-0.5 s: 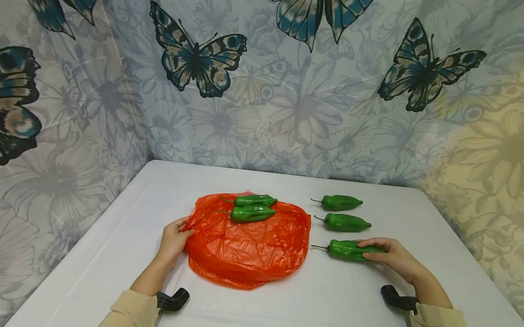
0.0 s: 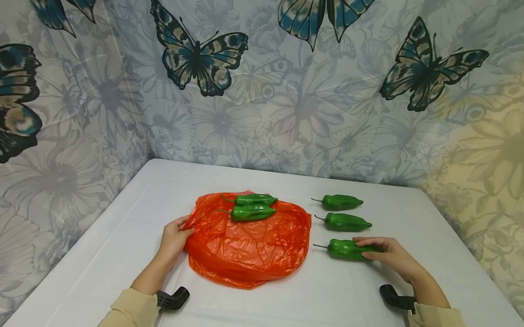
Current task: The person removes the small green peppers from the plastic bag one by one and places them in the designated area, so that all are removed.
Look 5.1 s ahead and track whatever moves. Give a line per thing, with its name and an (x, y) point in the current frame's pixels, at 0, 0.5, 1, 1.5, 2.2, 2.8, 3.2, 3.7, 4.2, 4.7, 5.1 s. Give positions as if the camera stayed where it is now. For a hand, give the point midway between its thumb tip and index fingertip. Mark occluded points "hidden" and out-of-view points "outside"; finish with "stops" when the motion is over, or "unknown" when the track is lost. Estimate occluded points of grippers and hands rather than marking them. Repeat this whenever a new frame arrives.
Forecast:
right hand: (366, 251) (366, 249) (366, 248) (366, 248) (368, 240) (337, 222) (303, 210) (278, 191) (269, 189) (265, 199) (263, 208)

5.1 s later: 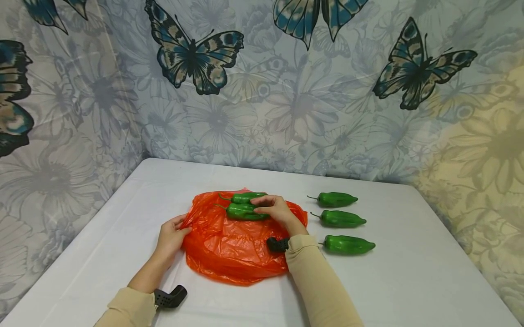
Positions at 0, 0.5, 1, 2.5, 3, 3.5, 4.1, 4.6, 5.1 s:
green pepper: (248, 212) (249, 213) (249, 213) (250, 206) (255, 197) (272, 194) (297, 207) (316, 224) (339, 241)
right hand: (259, 206) (259, 213) (259, 213) (260, 206) (267, 196) (286, 194) (309, 208) (329, 224) (352, 242)

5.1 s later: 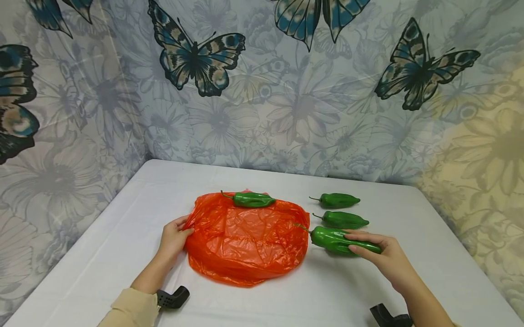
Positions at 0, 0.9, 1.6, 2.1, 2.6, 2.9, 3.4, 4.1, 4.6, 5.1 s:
green pepper: (341, 242) (356, 266) (361, 271) (360, 272) (360, 272) (360, 272) (360, 272) (357, 271) (358, 276) (357, 276)
right hand: (354, 243) (368, 268) (373, 274) (370, 275) (369, 275) (370, 274) (371, 271) (372, 281) (375, 284) (374, 278)

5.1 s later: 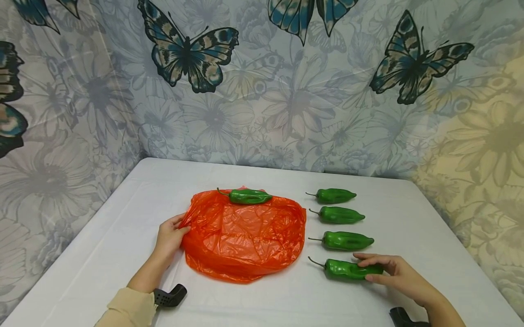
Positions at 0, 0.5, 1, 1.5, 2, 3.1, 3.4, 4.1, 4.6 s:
right hand: (370, 272) (370, 258) (359, 251) (336, 221) (304, 187) (267, 184) (266, 188) (259, 196) (258, 199)

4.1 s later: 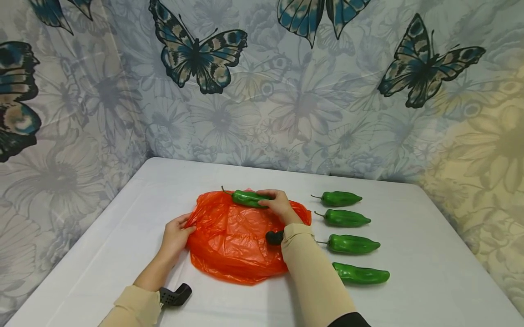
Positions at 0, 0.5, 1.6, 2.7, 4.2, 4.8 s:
green pepper: (254, 199) (253, 199) (252, 196) (275, 188) (346, 266) (364, 289)
right hand: (264, 198) (263, 200) (261, 194) (289, 187) (363, 264) (382, 287)

